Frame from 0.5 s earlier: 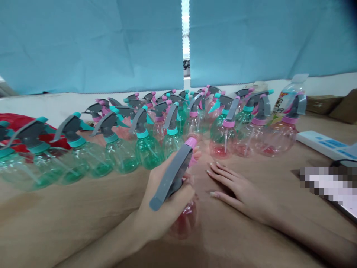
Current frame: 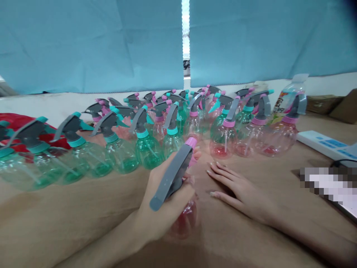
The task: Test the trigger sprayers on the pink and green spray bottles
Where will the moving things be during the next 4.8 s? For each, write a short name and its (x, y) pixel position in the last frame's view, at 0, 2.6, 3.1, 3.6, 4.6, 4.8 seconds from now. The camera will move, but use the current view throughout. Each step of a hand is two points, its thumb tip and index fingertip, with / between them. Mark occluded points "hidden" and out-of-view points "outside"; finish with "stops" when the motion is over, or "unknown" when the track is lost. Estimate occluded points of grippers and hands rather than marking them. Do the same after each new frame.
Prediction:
pink spray bottle with gray head: (180, 197) (180, 199) (192, 194) (202, 190) (206, 142) (202, 137)
right hand: (214, 195)/(208, 172) (213, 197)/(206, 174) (213, 197)/(205, 174) (210, 227)/(200, 180) (203, 155)/(208, 141) (200, 150)/(206, 139)

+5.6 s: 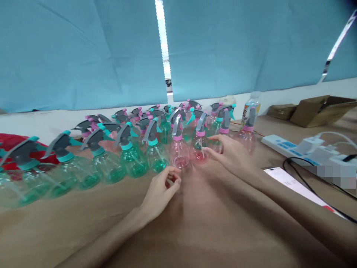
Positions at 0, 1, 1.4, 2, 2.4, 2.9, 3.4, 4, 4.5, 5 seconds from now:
pink spray bottle with gray head: (200, 140) (205, 160) (188, 190) (162, 199) (161, 196) (163, 192) stops
left hand: (179, 180)/(181, 176) (202, 167)/(195, 155) (199, 172)/(194, 157) (170, 181)/(173, 170) (169, 181)/(166, 181) (172, 177)/(172, 173) (172, 176)/(171, 173) (172, 177)/(171, 176) (171, 177)/(170, 176) (169, 180)/(167, 179)
right hand: (206, 148)/(207, 140) (202, 166)/(209, 159) (179, 227)/(188, 184) (192, 228)/(185, 180) (201, 214)/(191, 179) (199, 208)/(193, 180) stops

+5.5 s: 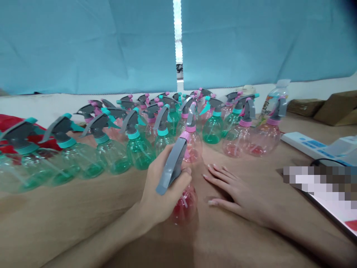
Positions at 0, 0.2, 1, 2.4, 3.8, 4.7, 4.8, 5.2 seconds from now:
left hand: (184, 170)/(185, 165) (184, 169)/(185, 164) (185, 168)/(186, 165) (187, 172)/(189, 165) (187, 173)/(189, 167) (190, 171)/(192, 159) (191, 170)/(191, 159) (191, 168)/(193, 156)

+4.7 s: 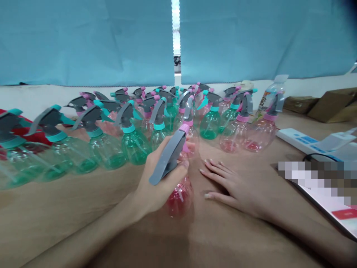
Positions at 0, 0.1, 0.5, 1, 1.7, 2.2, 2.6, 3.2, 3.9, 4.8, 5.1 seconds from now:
pink spray bottle with gray head: (175, 179) (176, 179) (176, 179) (176, 180) (175, 180) (176, 182) (178, 184) (209, 183) (225, 142) (212, 127) (213, 125)
left hand: (187, 165)/(188, 153) (187, 163)/(187, 152) (187, 162)/(190, 150) (187, 162)/(189, 148) (184, 165)/(187, 155) (185, 165)/(189, 156) (188, 164)/(189, 153) (225, 157)/(221, 141) (222, 154)/(214, 134) (209, 174)/(213, 166) (211, 169)/(215, 161)

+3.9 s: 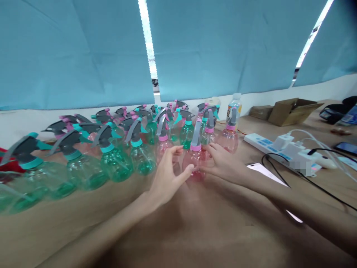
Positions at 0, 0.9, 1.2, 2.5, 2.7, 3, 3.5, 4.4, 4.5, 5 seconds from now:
pink spray bottle with gray head: (195, 154) (187, 141) stops
pink spray bottle with gray head: (209, 135) (209, 135) (209, 135) (208, 173) (194, 187) (162, 198) (150, 197) (153, 194) stops
left hand: (191, 165)/(184, 149) (185, 184)/(188, 176) (186, 180)/(189, 172) (209, 175)/(200, 153) (206, 183)/(194, 151) (171, 175)/(167, 156) (157, 180)/(159, 169) (161, 180)/(165, 170) (160, 179)/(164, 171) (159, 177)/(161, 175)
right hand: (197, 166)/(198, 152) (185, 150)/(192, 141) (212, 140)/(216, 139) (209, 184)/(209, 169) (193, 209)/(193, 182) (151, 239)/(160, 194) (180, 214)/(177, 178) (185, 217)/(178, 183) stops

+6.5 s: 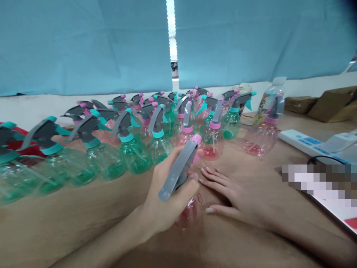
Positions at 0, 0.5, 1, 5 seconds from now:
left hand: (192, 176)/(198, 164) (190, 180)/(196, 171) unknown

